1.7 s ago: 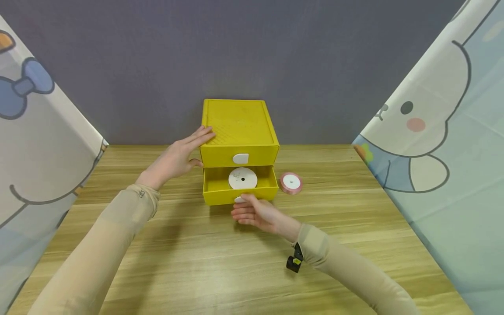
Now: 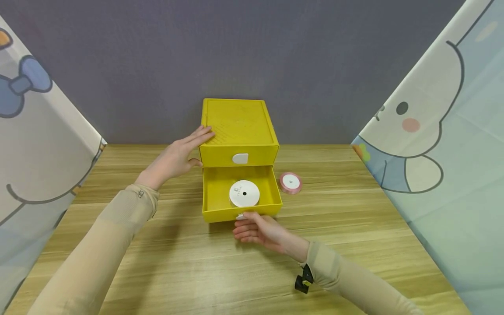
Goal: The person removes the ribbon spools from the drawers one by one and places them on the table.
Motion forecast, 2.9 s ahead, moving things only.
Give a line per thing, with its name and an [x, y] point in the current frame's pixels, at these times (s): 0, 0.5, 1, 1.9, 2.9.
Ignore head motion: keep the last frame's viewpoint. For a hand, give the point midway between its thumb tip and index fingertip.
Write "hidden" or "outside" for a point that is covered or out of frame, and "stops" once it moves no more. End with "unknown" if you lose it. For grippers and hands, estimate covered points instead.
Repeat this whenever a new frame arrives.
right hand: [237, 224] [236, 229] [236, 230] [239, 244] [249, 224]

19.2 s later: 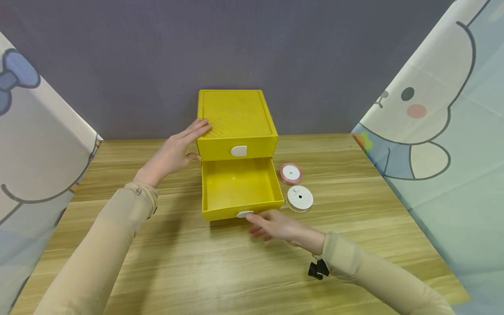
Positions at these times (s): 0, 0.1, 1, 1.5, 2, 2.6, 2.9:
yellow drawer with white handle: [242, 193] [242, 193] [242, 193] [240, 190] [239, 185] [239, 182] [238, 181]
right hand: [247, 224] [246, 223] [241, 218] [240, 213] [238, 205] [237, 200] [238, 198]

